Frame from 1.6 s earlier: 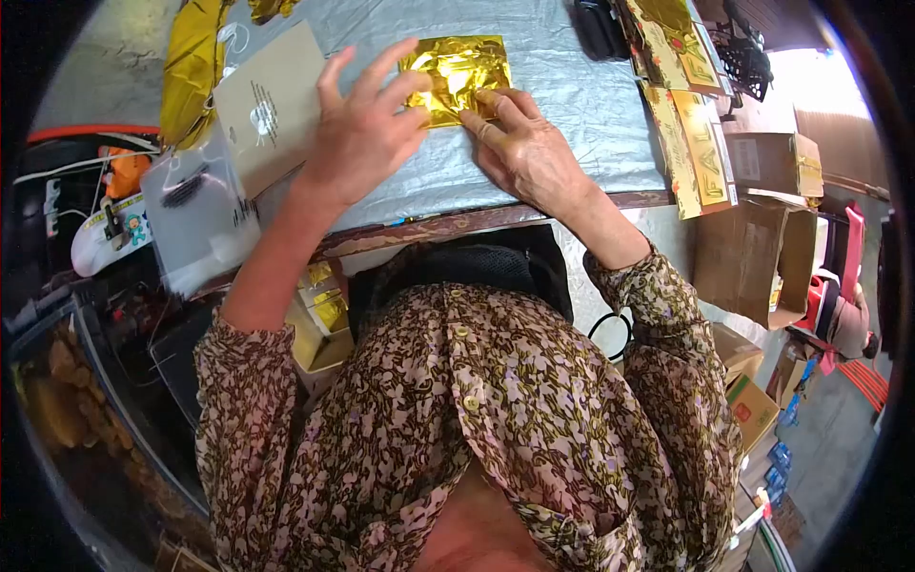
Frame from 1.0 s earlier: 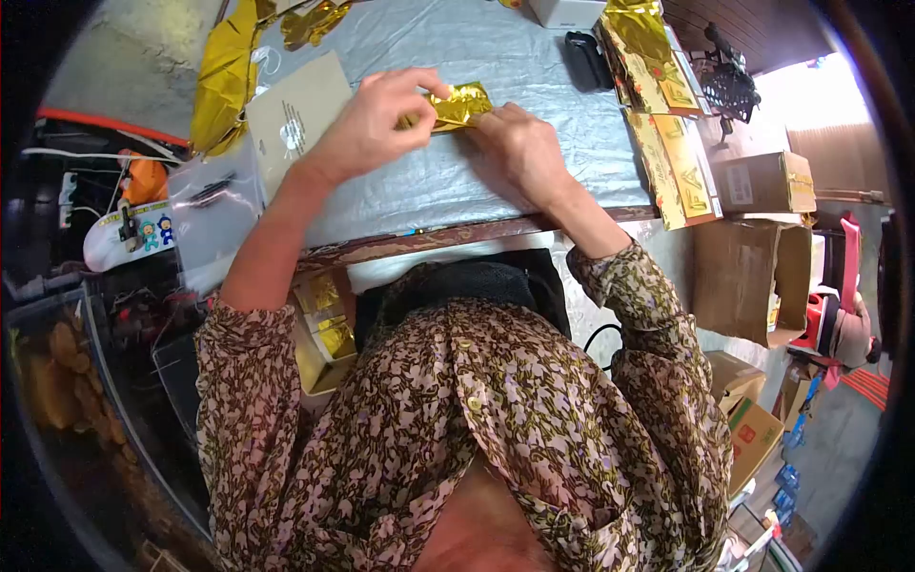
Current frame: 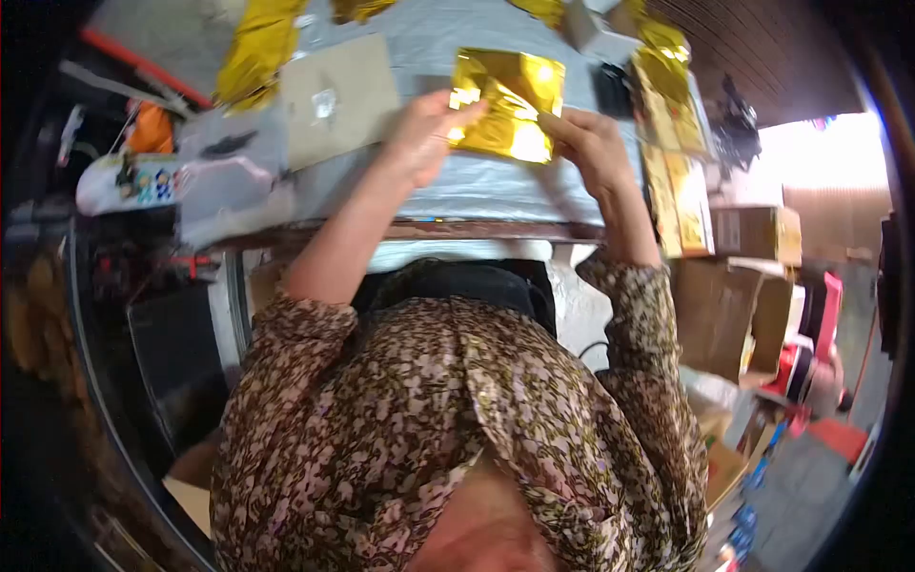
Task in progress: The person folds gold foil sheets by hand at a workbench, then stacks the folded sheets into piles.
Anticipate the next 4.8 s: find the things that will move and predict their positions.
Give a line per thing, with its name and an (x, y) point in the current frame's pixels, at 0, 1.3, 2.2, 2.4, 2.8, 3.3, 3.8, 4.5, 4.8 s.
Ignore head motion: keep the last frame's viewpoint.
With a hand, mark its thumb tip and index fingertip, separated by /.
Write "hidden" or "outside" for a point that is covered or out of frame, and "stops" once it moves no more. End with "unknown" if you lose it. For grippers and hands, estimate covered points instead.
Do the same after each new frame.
folded gold foil sheet: (505, 104) (499, 89) (498, 146) (494, 151) (489, 118) (476, 104) (468, 102) (439, 118) (425, 120)
tan cardboard with clear plastic sleeve: (340, 100) (395, 119) (395, 122) (395, 122) (397, 120) (396, 119) (396, 117) (377, 124) (377, 124)
left hand: (484, 102)/(486, 97) (437, 146)/(409, 124) (429, 125)/(418, 128) (424, 121)/(417, 124) (417, 116)/(416, 122) (419, 119)/(420, 124) (417, 118)/(419, 124) (383, 153)/(350, 99) (391, 157)/(345, 97)
right hand: (540, 121)/(542, 134) (529, 124)/(515, 116) (535, 145)/(532, 144) (526, 143)/(527, 141) (527, 113)/(526, 114) (510, 98)/(510, 100) (501, 100)/(503, 108) (469, 117)/(458, 110) (449, 119)/(438, 96)

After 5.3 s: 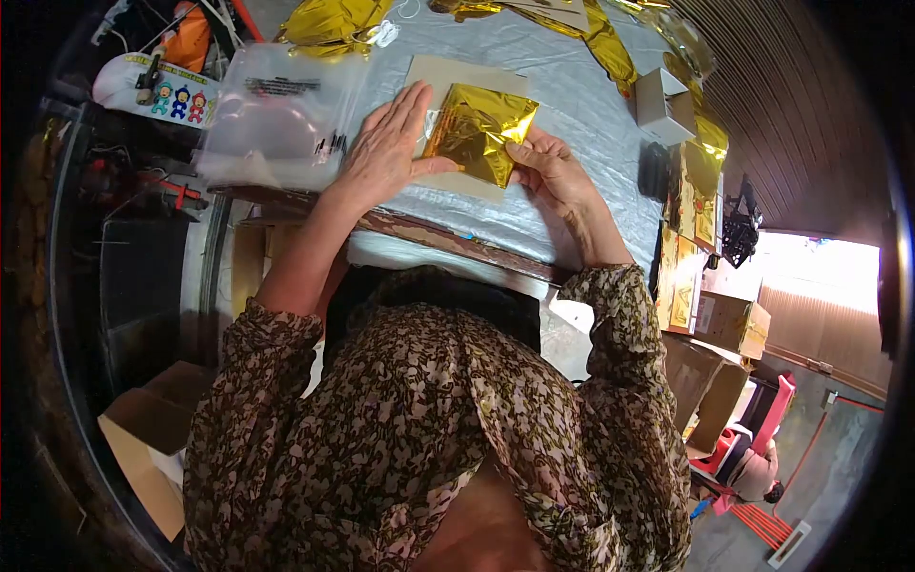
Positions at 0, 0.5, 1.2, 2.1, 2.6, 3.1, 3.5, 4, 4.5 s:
folded gold foil sheet: (480, 133) (468, 133) (454, 130) (437, 125) (440, 125) stops
left hand: (452, 167)/(423, 87) (450, 169)/(425, 87) (424, 159)/(396, 77) (427, 165)/(396, 78) (426, 166)/(406, 90) (461, 147)/(461, 86) (461, 149)/(461, 88) (455, 134)/(459, 89) (435, 140)/(411, 79)
right hand: (509, 143)/(494, 124) (495, 147)/(485, 139) (486, 136)/(494, 140) (473, 130)/(475, 137) (482, 139)/(501, 131) (482, 140)/(488, 97) (483, 134)/(479, 97) (475, 144)/(482, 96) (470, 181)/(473, 105)

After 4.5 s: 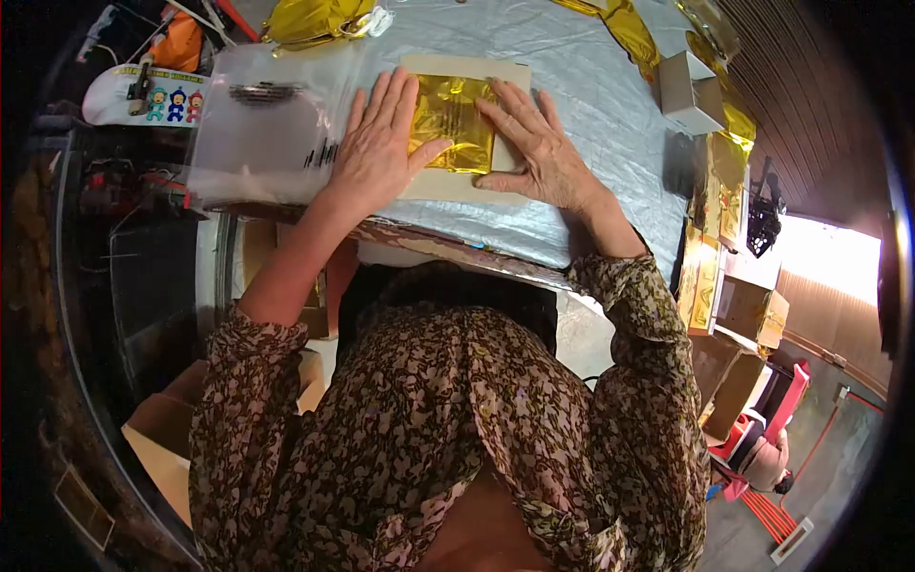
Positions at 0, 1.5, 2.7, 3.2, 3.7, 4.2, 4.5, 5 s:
folded gold foil sheet: (449, 123) (471, 125) (465, 115) stops
thin translucent stick: hidden hidden hidden hidden (555, 166) (563, 158) (550, 162) (507, 188)
left hand: (440, 140)/(408, 73) (476, 118)/(488, 73) (474, 117)/(487, 78) (494, 113)/(536, 106) (516, 125)/(546, 132) (467, 107)/(467, 63) (464, 106)/(458, 60) (475, 119)/(497, 84)
right hand: (480, 184)/(480, 99) (491, 181)/(506, 102) (684, 213)/(683, 205) (637, 210)/(645, 204) (570, 183)/(571, 176) (580, 174)/(579, 170) (568, 171)/(566, 172) (536, 198)/(534, 203)

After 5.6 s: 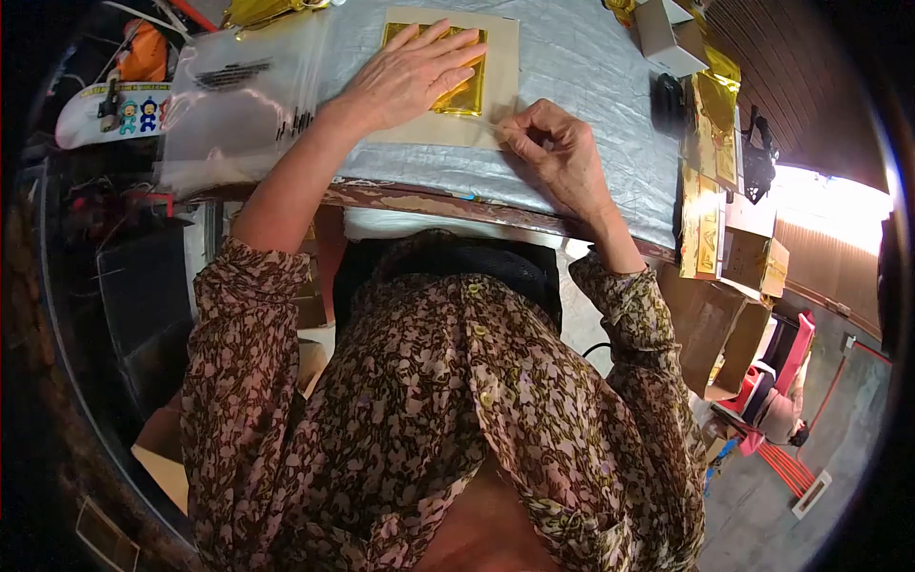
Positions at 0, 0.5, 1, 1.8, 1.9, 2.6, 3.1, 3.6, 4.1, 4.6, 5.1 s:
right hand: (505, 135)/(511, 136) (506, 140)/(513, 141) (491, 148)/(497, 145) (496, 155)/(499, 153) (495, 155)/(499, 153) (486, 146)/(492, 153) (482, 140)/(488, 147) (495, 158)/(496, 160) (485, 150)/(489, 157) (481, 148)/(487, 151) (490, 156)/(495, 161)

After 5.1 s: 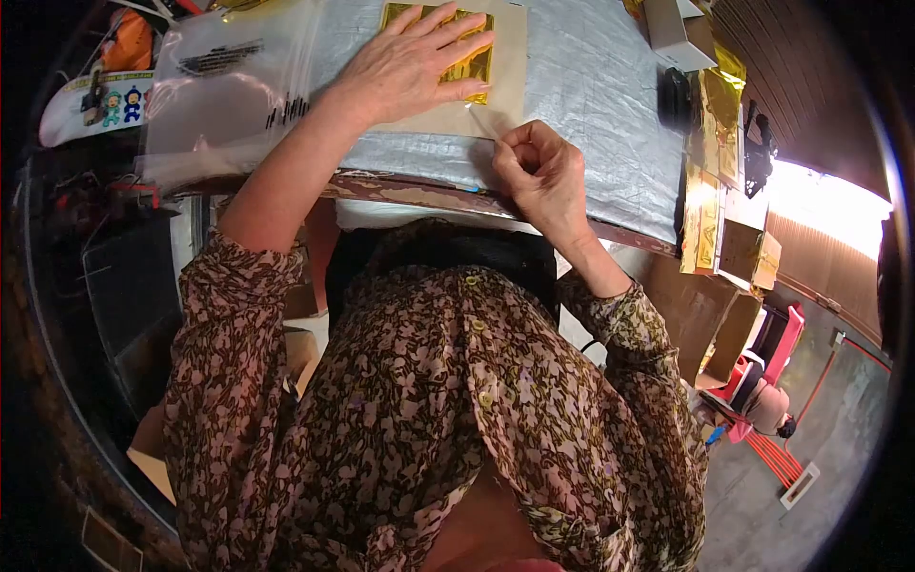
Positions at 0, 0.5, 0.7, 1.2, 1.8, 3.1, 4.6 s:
thin translucent stick: (483, 123) (477, 123) (477, 125) (473, 122) (476, 123) (489, 127) (467, 82)
right hand: (497, 147)/(501, 153) (488, 145)/(493, 149) (490, 149)/(494, 152) (481, 144)/(489, 146) (492, 150)/(498, 152) (494, 153)/(503, 159) (498, 95)/(494, 76)

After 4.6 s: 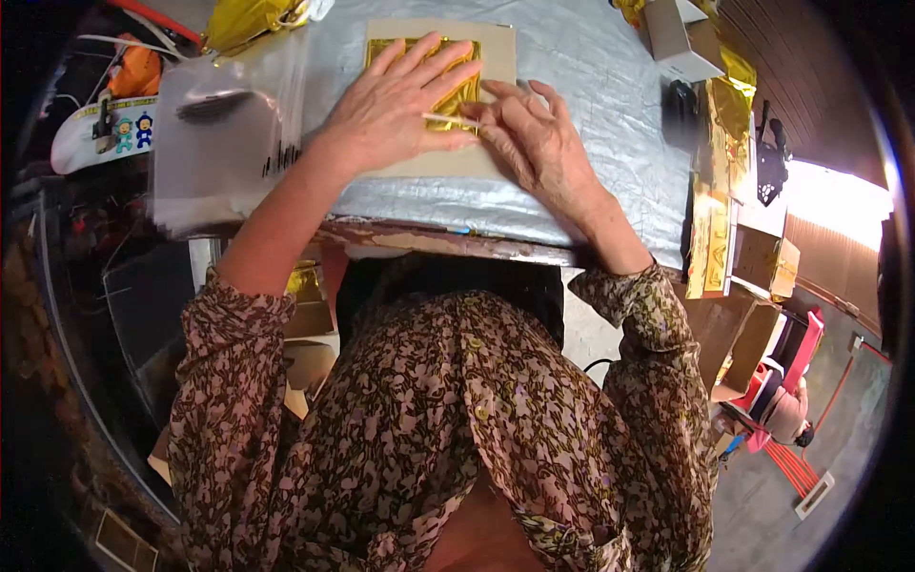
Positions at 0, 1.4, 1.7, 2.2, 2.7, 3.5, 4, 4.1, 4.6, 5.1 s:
thin translucent stick: (452, 120) (456, 129) (463, 121) (541, 133) (515, 141) (467, 155) (459, 156) stops
left hand: (465, 138)/(475, 61) (417, 118)/(437, 54) (450, 104)/(489, 76) (448, 91)/(483, 60) (450, 94)/(483, 66) (456, 103)/(480, 74) (452, 105)/(476, 78) (451, 104)/(475, 79) (450, 102)/(474, 79) (460, 116)/(481, 82)
right hand: (485, 132)/(480, 112) (490, 137)/(479, 114) (496, 136)/(491, 119) (567, 156)/(567, 147) (550, 162)/(550, 154) (495, 178)/(501, 169) (477, 186)/(482, 181) (475, 182)/(480, 177) (479, 187)/(488, 187) (461, 188)/(473, 182)

